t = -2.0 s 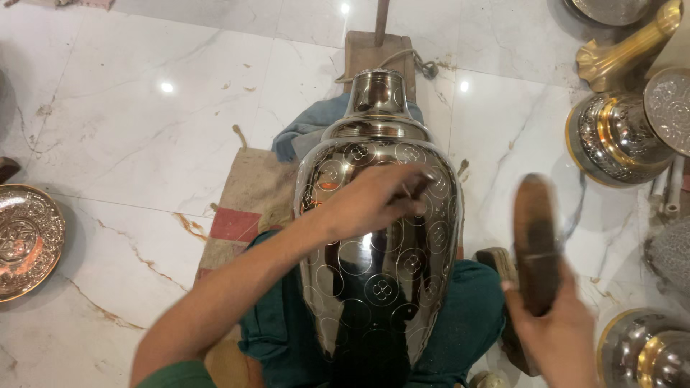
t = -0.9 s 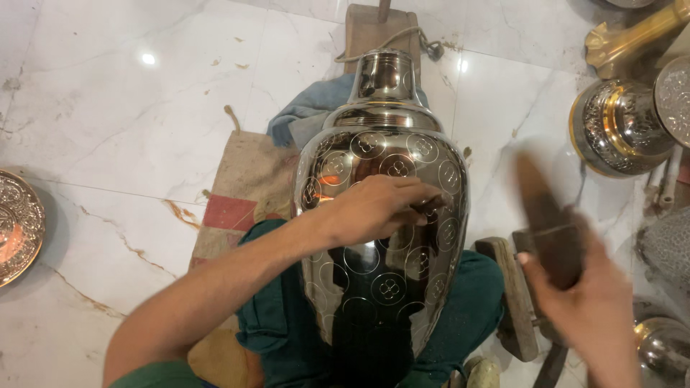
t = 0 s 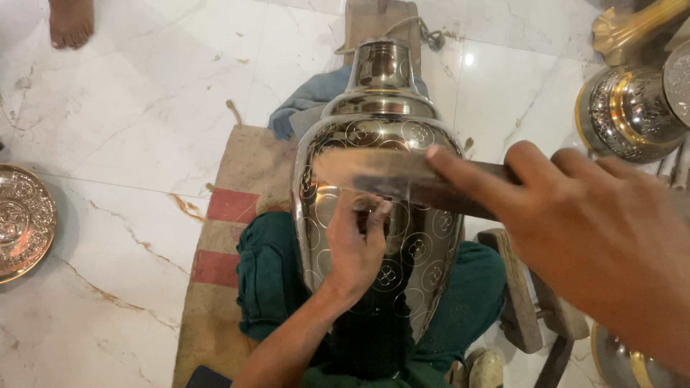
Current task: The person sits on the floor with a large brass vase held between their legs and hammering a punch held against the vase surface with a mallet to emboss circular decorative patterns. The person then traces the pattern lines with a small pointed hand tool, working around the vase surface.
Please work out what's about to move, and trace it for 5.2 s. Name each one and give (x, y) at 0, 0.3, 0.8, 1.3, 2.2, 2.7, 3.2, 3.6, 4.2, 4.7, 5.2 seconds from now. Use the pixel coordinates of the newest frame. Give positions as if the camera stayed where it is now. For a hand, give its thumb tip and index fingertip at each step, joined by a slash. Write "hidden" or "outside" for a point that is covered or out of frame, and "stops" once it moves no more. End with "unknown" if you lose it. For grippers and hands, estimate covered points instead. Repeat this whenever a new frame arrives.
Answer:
flat wooden mallet: (474, 185) (500, 174) (482, 178) (510, 191) (504, 239) (529, 237) (493, 177) (451, 215) (458, 176) (505, 185) (601, 225)
small metal punch: (364, 205) (363, 198) (371, 208) (413, 187) (428, 198) (430, 202) (378, 200) (359, 233) (374, 201) (400, 196) (430, 204)
left hand: (386, 206)/(374, 203) (384, 198)/(365, 190) (389, 198)/(378, 195) (421, 201)/(421, 184) (420, 218)/(442, 181) (414, 224)/(439, 196) (390, 212)/(383, 187) (378, 220)/(368, 210) (392, 205)/(383, 192) (408, 213)/(407, 191) (423, 224)/(435, 192)
right hand: (508, 212)/(450, 160) (525, 180)/(460, 134) (522, 186)/(435, 142) (547, 221)/(522, 163) (493, 268)/(523, 220) (518, 267)/(540, 230) (510, 217)/(508, 142) (498, 226)/(426, 179) (493, 224)/(470, 133) (528, 218)/(510, 157) (530, 250)/(582, 232)

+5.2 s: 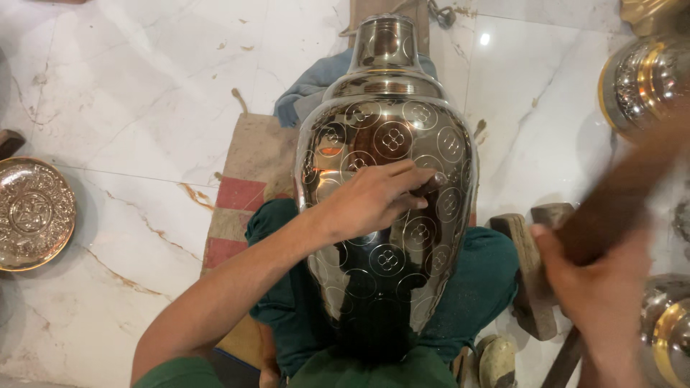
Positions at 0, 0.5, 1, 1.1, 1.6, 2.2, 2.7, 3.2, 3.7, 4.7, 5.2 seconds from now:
flat wooden mallet: (615, 205) (583, 280) (505, 274) (533, 277) (500, 248) (533, 196) (447, 134) (430, 209) (508, 172) (556, 115) (548, 183)
small metal punch: (429, 185) (446, 207) (447, 231) (445, 177) (440, 188) (412, 171) (360, 180) (363, 184) (365, 188) (400, 172) (446, 180)
left hand: (422, 207)/(435, 173) (427, 222)/(456, 202) (418, 235)/(454, 231) (440, 192)/(481, 164) (417, 207)/(453, 181) (404, 193)/(421, 158) (380, 186)/(367, 171) (379, 212)/(368, 197) (389, 185)/(370, 178) (414, 181)/(410, 166) (438, 200)/(447, 169)
right hand: (537, 233)/(594, 213) (520, 271)/(594, 263) (486, 291)/(528, 271) (489, 281)/(539, 273) (491, 277)/(525, 236) (539, 240)/(547, 183) (503, 180)/(460, 107) (466, 213)/(381, 187) (537, 177)/(470, 116) (528, 169)/(556, 90) (543, 211)/(575, 160)

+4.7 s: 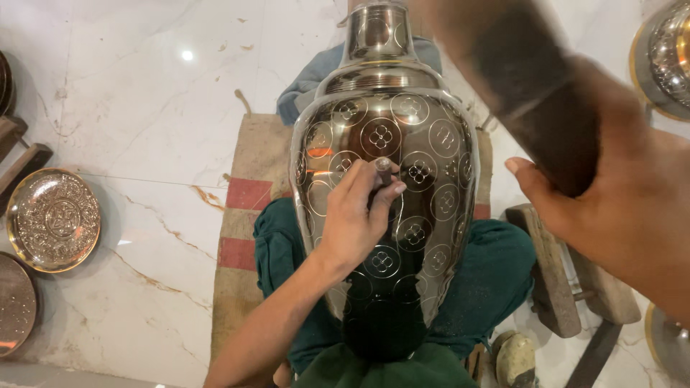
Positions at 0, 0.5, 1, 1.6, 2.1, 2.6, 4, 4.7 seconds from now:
flat wooden mallet: (539, 108) (543, 180) (513, 247) (501, 254) (479, 232) (479, 249) (502, 260) (608, 259)
small metal punch: (383, 174) (430, 181) (446, 210) (210, 122) (295, 231) (296, 237) (335, 260) (406, 222)
left hand: (398, 183)/(392, 167) (423, 202)/(430, 169) (428, 228)/(451, 208) (247, 134)/(238, 118) (291, 235)/(299, 222) (297, 240)/(305, 231) (349, 301)/(351, 266) (397, 244)/(419, 212)
right hand: (514, 168)/(533, 80) (538, 211)/(571, 154) (508, 279)/(544, 255) (494, 275)/(528, 247) (470, 232)/(466, 220) (471, 226)/(458, 227) (481, 254)/(497, 240) (543, 279)/(619, 254)

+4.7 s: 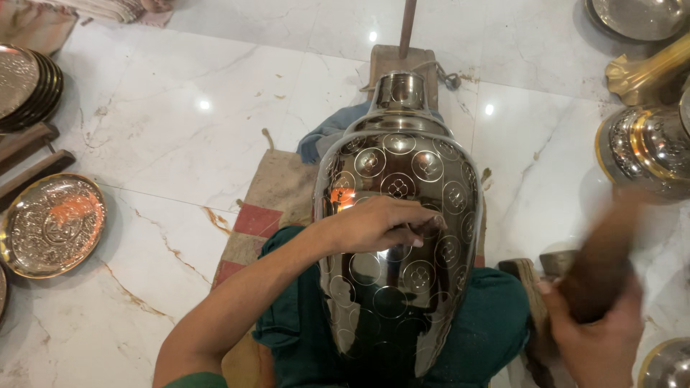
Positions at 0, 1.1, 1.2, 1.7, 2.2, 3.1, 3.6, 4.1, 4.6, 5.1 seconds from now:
flat wooden mallet: (598, 267) (487, 216) (503, 220) (502, 294) (576, 298) (453, 186) (454, 197) (473, 187) (485, 192) (582, 271)
small metal punch: (428, 225) (383, 220) (407, 214) (436, 217) (440, 231) (370, 207) (362, 222) (365, 228) (393, 203) (438, 222)
left hand: (419, 245)/(440, 217) (401, 227)/(391, 214) (407, 235)/(412, 207) (423, 239)/(452, 217) (418, 242)/(452, 230) (386, 217)/(377, 200) (384, 220)/(371, 213) (386, 217)/(373, 211) (405, 216)/(399, 194) (422, 239)/(444, 214)
right hand: (545, 289)/(607, 262) (518, 241)/(473, 189) (524, 258)/(523, 194) (484, 320)/(524, 277) (519, 297)/(566, 285) (484, 227)/(451, 163) (492, 220)/(437, 173) (479, 187)/(401, 163) (515, 237)/(493, 173) (516, 268)/(547, 257)

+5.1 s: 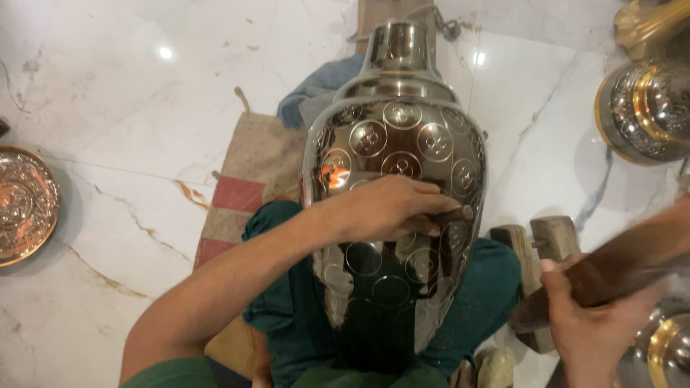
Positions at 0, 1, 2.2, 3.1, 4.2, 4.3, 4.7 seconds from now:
flat wooden mallet: (609, 269) (525, 253) (471, 232) (512, 213) (532, 293) (495, 275) (519, 261)
small metal punch: (453, 216) (436, 222) (361, 243) (392, 222) (447, 208) (442, 211) (439, 226)
left hand: (434, 234)/(460, 207) (420, 240)/(453, 214) (389, 231)/(373, 222) (406, 226)/(398, 214) (432, 233)/(458, 203) (426, 237)/(456, 208) (422, 241)/(455, 218)
right hand: (533, 262)/(570, 252) (530, 286)/(549, 239) (504, 232)/(436, 190) (545, 240)/(500, 175) (491, 299)/(544, 281) (486, 304)/(519, 262) (517, 275)/(576, 264)

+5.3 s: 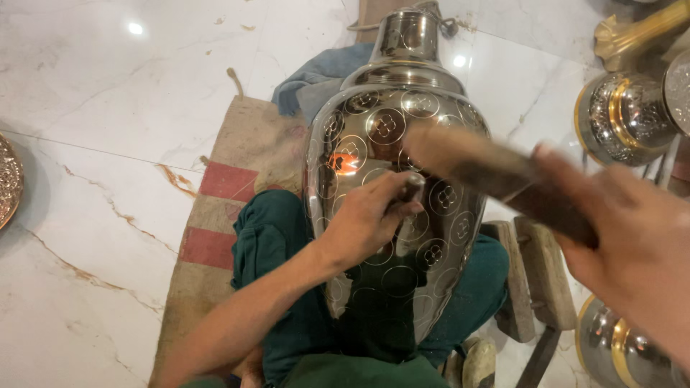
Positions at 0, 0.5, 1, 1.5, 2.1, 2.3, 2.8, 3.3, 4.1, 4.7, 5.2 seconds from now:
flat wooden mallet: (528, 192) (502, 205) (483, 210) (504, 182) (539, 201) (583, 182) (550, 227) (606, 300) (536, 312) (597, 363) (489, 349)
small metal punch: (411, 188) (375, 221) (366, 229) (386, 203) (432, 202) (448, 190) (467, 205) (482, 237) (458, 271) (448, 295) (371, 300)
left hand: (418, 210)/(418, 183) (394, 215)/(387, 205) (393, 216)/(387, 204) (414, 207)/(397, 197) (443, 204)/(446, 183) (451, 209)/(458, 183) (456, 221)/(476, 191) (462, 251)/(488, 233) (442, 298)/(466, 261) (427, 306)/(463, 289) (392, 284)/(386, 273)
right hand: (562, 233)/(541, 162) (521, 221)/(441, 177) (520, 223)/(473, 173) (520, 206)/(505, 117) (553, 231)/(543, 157) (568, 211)/(631, 148) (556, 246)/(588, 209) (520, 289)/(569, 280) (495, 333)/(545, 305) (529, 353)/(590, 342) (538, 355)/(473, 309)

